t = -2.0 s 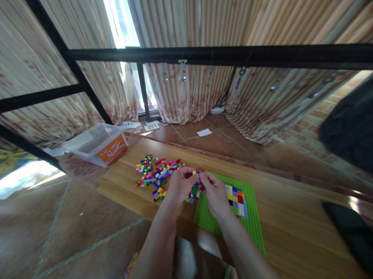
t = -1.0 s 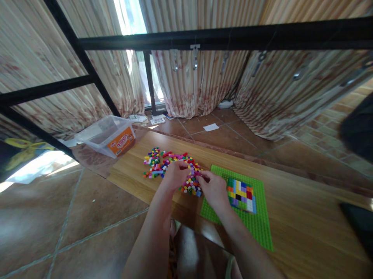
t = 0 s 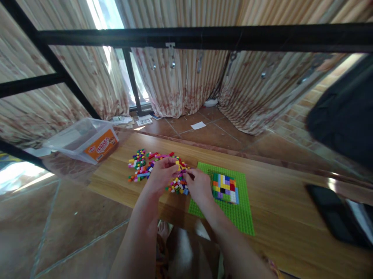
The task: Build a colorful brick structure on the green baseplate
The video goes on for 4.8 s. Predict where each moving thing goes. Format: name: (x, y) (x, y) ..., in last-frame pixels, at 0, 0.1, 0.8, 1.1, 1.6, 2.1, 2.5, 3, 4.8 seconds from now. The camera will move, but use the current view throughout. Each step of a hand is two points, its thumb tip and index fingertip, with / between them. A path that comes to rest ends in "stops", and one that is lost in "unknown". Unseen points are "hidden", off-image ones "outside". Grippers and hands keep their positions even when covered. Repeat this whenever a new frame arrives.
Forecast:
small yellow brick: (177, 164) (180, 163) (217, 170) (250, 175) (237, 181) stops
left hand: (184, 167)/(181, 164) (186, 166)/(182, 162) (221, 173)/(216, 166) (214, 170)/(212, 165) (214, 177)/(214, 171) (214, 177)/(214, 173) (214, 178)/(214, 173) (216, 180)/(214, 174) (218, 182)/(217, 181)
right hand: (185, 173)/(183, 174) (184, 174)/(182, 174) (217, 177)/(215, 167) (247, 181)/(246, 173) (239, 189)/(235, 180) (235, 182)/(235, 178) (234, 181)/(234, 179) (235, 180)/(234, 179) (238, 180)/(237, 188)

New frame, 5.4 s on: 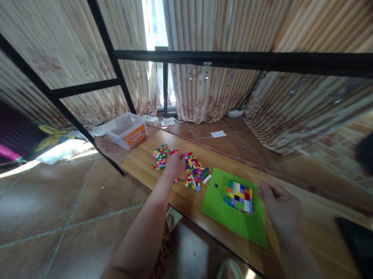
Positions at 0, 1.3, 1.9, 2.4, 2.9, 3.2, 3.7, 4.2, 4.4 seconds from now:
long white brick: (207, 179) hidden (248, 182) (248, 182) (245, 185) stops
left hand: (183, 159)/(188, 159) (201, 164)/(205, 163) (243, 179)/(245, 181) (243, 181)/(246, 182) (239, 182)/(243, 183) stops
right hand: (261, 184)/(259, 185) (225, 172)/(225, 173) (257, 184)/(257, 182) (256, 186)/(251, 184) (253, 187)/(249, 187) (253, 188)/(249, 187) stops

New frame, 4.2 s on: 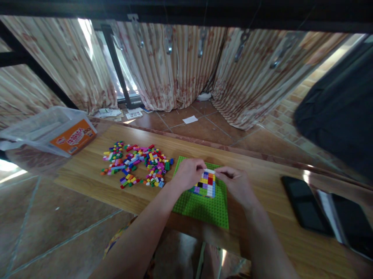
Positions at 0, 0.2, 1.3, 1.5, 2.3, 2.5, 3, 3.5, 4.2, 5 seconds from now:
long red brick: hidden (151, 147) (151, 147) (151, 147) (151, 147) (151, 147) (152, 143) (152, 138) (216, 165) (207, 171)
left hand: (202, 171)/(207, 171) (202, 170)/(207, 171) (200, 170)/(208, 162) (202, 170)/(209, 164) (204, 170)/(211, 167) (203, 169)/(208, 163) (151, 146)/(151, 144) (164, 139)/(165, 137) (204, 163)/(209, 159) (203, 166)/(207, 167)
right hand: (216, 174)/(213, 172) (215, 174)/(212, 172) (226, 167)/(220, 164) (217, 169)/(212, 171) (215, 169)/(212, 170) (213, 169)/(212, 170) (219, 163)/(218, 164) (230, 158)/(225, 160) (220, 170)/(216, 169) (214, 172)/(209, 170)

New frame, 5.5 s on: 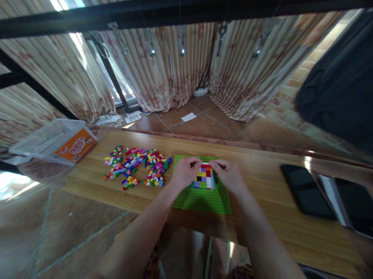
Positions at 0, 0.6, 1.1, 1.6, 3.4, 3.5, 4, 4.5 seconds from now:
left hand: (200, 163)/(204, 164) (200, 164)/(204, 165) (202, 167)/(206, 160) (203, 166)/(207, 166) (154, 157)/(157, 156) (156, 158)/(157, 157) (146, 161)/(152, 153) (114, 171)/(120, 166)
right hand: (210, 162)/(207, 163) (209, 163)/(207, 165) (216, 162)/(213, 163) (215, 165)/(211, 165) (215, 167)/(215, 164) stops

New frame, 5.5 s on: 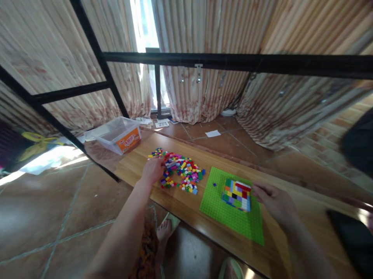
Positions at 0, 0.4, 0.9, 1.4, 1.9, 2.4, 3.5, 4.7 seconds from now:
light blue brick: hidden hidden (192, 163) (225, 180) (209, 168) (230, 181) (243, 201) (238, 200)
small orange brick: hidden hidden hidden (233, 191) hidden hidden (203, 185) (203, 185)
left hand: (163, 167)/(165, 167) (164, 167)/(164, 168) (196, 164)/(196, 158) (230, 179)/(231, 175) (212, 167)/(209, 163) (230, 183)/(229, 182) (238, 198)/(243, 205) (169, 160)/(173, 158)
right hand: (254, 188)/(251, 185) (257, 187)/(253, 184) (251, 182)/(247, 179) (231, 183)/(227, 184) (202, 185)/(197, 183) (236, 185)/(232, 183) (250, 205)/(245, 203) (276, 192)/(272, 192)

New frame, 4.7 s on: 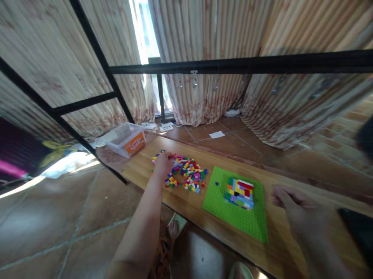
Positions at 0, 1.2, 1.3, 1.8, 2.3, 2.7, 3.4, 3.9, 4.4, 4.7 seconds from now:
pale blue brick: hidden (191, 166) (208, 171) (243, 182) (227, 174) (227, 178) (235, 192) (235, 190) (238, 192) (238, 192)
short white brick: hidden (198, 164) (216, 169) (253, 179) (255, 194) (245, 203) (242, 200) stops
left hand: (170, 160)/(174, 159) (190, 170)/(189, 168) (205, 174)/(204, 172) (249, 191)/(242, 191) (227, 179)/(229, 177) (224, 182)/(224, 187) (235, 191)/(232, 191) stops
right hand: (274, 187)/(272, 188) (244, 183)/(242, 182) (238, 183)/(234, 176) (247, 182)/(242, 184) (260, 199)/(252, 195) (250, 205)/(248, 208) (248, 203)/(247, 204) (246, 200)/(247, 204) (245, 197)/(245, 197) (245, 197)/(244, 197)

